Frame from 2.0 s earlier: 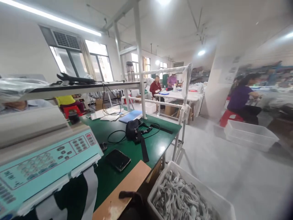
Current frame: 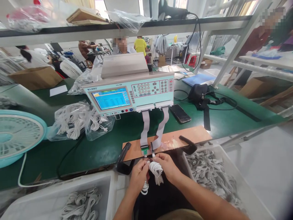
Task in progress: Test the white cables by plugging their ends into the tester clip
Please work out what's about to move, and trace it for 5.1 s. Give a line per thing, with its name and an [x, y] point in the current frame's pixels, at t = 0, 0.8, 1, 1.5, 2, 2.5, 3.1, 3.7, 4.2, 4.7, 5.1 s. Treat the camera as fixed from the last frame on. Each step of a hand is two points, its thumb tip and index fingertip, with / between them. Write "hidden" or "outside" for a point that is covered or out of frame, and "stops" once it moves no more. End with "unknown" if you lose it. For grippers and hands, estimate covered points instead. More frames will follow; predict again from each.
coiled white cable: [145, 188] [149, 183] [149, 181] [150, 180] [149, 184] [150, 182] [169, 197] [173, 205] outside [160, 188] [156, 171]
left hand: [150, 162]/[150, 170] [148, 160]/[149, 166] [147, 159]/[149, 166] [147, 160]/[149, 165] [147, 158]/[149, 165] [147, 157]/[148, 164] [160, 166]/[162, 174] [169, 199]/[168, 200] [171, 218]/[168, 212] [155, 179]/[155, 181] [152, 166]/[151, 167]
right hand: [153, 157]/[155, 162] [154, 158]/[156, 162] [154, 158]/[157, 163] [154, 158]/[157, 163] [154, 157]/[153, 163] [153, 158]/[153, 162] [194, 181]/[191, 175] [176, 194]/[174, 195] [175, 212]/[172, 211] [161, 176]/[163, 179] [154, 158]/[155, 165]

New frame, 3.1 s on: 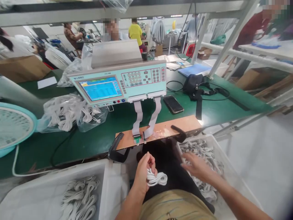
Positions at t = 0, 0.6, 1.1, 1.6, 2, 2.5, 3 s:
coiled white cable: [157, 178] [161, 185] [161, 201] [150, 172] [146, 157] [146, 156] [142, 155]
left hand: [150, 152]/[152, 160] [158, 180]/[157, 181] [160, 196]/[157, 191] [146, 164]/[146, 166] [142, 152]/[142, 153] [140, 151]/[142, 156] [139, 147]/[142, 148]
right hand: [182, 164]/[180, 160] [164, 176]/[163, 177] [163, 190]/[161, 190] [151, 161]/[153, 164] [145, 146]/[146, 151] [143, 144]/[145, 151] [142, 144]/[145, 150]

